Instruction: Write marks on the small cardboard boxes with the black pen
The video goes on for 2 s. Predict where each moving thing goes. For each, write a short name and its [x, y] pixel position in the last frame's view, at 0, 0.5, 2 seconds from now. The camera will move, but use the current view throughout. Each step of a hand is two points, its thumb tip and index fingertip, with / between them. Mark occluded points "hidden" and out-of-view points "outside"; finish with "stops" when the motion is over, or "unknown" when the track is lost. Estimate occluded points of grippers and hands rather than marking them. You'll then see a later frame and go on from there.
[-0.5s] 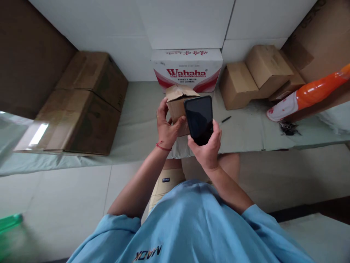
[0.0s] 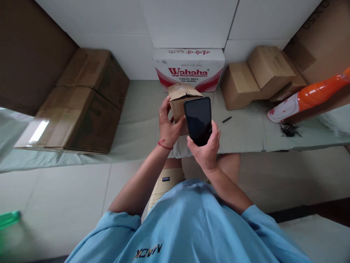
small plain cardboard box: [179, 104] [180, 104] [182, 112]
black smartphone: [199, 121] [199, 123] [251, 136]
left hand: [187, 116]/[170, 97] [187, 117]/[170, 98] [182, 122]/[174, 106]
right hand: [190, 136]/[211, 120] [189, 137]/[212, 121] [250, 142]/[264, 137]

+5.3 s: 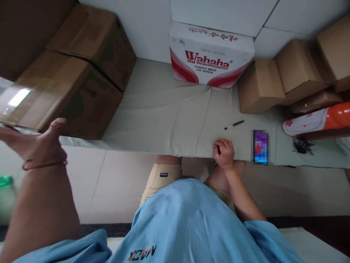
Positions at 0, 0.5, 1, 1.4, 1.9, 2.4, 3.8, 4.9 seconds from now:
green-printed coconut cardboard box: hidden hidden [106, 117] [204, 152] [213, 156] [192, 151] [218, 150] [212, 140]
right hand: [217, 146]/[213, 145] [217, 146]/[213, 145] [217, 145]/[214, 145] [243, 161]/[237, 146] [252, 156]/[243, 149] unknown

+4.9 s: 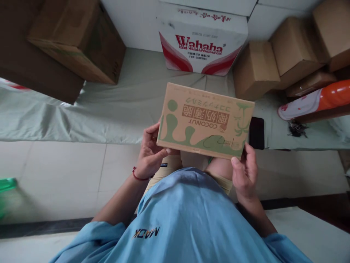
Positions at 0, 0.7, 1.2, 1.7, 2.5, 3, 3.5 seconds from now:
green-printed coconut cardboard box: [206, 121] [212, 124] [233, 138] [205, 134] [174, 129] [182, 118] [179, 117]
left hand: [171, 149]/[160, 125] [179, 162]/[181, 158] [216, 182]/[227, 182] [171, 166]/[180, 152] [146, 138]/[144, 134] [160, 152]/[137, 132] [161, 145]/[143, 130]
right hand: [232, 160]/[242, 142] [235, 160]/[238, 154] unknown

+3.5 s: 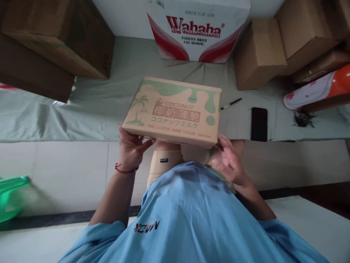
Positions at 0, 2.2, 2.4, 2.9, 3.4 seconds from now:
black pen: [233, 102] [233, 102] [233, 102] [232, 103] [287, 145]
green-printed coconut cardboard box: [174, 111] [202, 98] [195, 95] [191, 96] [191, 96]
left hand: [157, 141]/[138, 127] [163, 90]/[175, 83] [201, 101]/[198, 90] [178, 129]/[172, 106] [174, 128]/[165, 106]
right hand: [212, 162]/[216, 134] [193, 148]/[183, 132] [198, 143]/[190, 128] [238, 108]/[236, 100] [268, 128]/[268, 131]

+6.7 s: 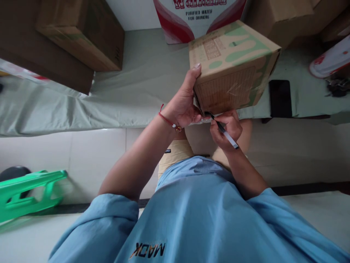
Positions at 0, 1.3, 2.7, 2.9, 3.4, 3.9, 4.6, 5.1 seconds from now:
black smartphone: [281, 99] [281, 99] [282, 99] [279, 104] [220, 125] [215, 126] [256, 123] [290, 91]
black pen: [224, 132] [246, 134] [252, 78] stops
green-printed coconut cardboard box: [231, 69] [222, 66] [214, 62] [214, 60] [221, 60] [222, 57] [218, 66] [213, 79]
left hand: [201, 60]/[217, 88] [182, 65]/[210, 94] [182, 58]/[202, 83] [185, 58]/[204, 84] [191, 50]/[207, 81] [188, 50]/[209, 78] [185, 66]/[202, 87] [192, 89]/[196, 102]
right hand: [213, 121]/[213, 121] [238, 120]/[238, 112] [270, 109]/[292, 102] [267, 116]/[287, 107] [211, 140]/[236, 120] [204, 140]/[231, 122] [231, 138]/[268, 124] [275, 102]/[297, 93]

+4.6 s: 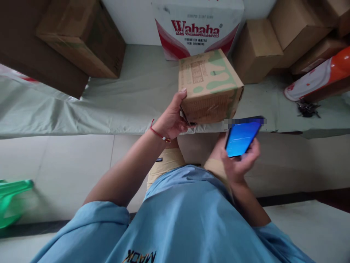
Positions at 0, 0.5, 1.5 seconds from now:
black smartphone: [242, 137] [270, 109] [265, 109]
green-printed coconut cardboard box: [210, 88] [208, 97] [226, 106]
left hand: [182, 86]/[196, 103] [187, 104]/[190, 115] [203, 141]/[193, 118]
right hand: [220, 150]/[252, 138] [259, 118]/[276, 112] [239, 132]/[231, 118]

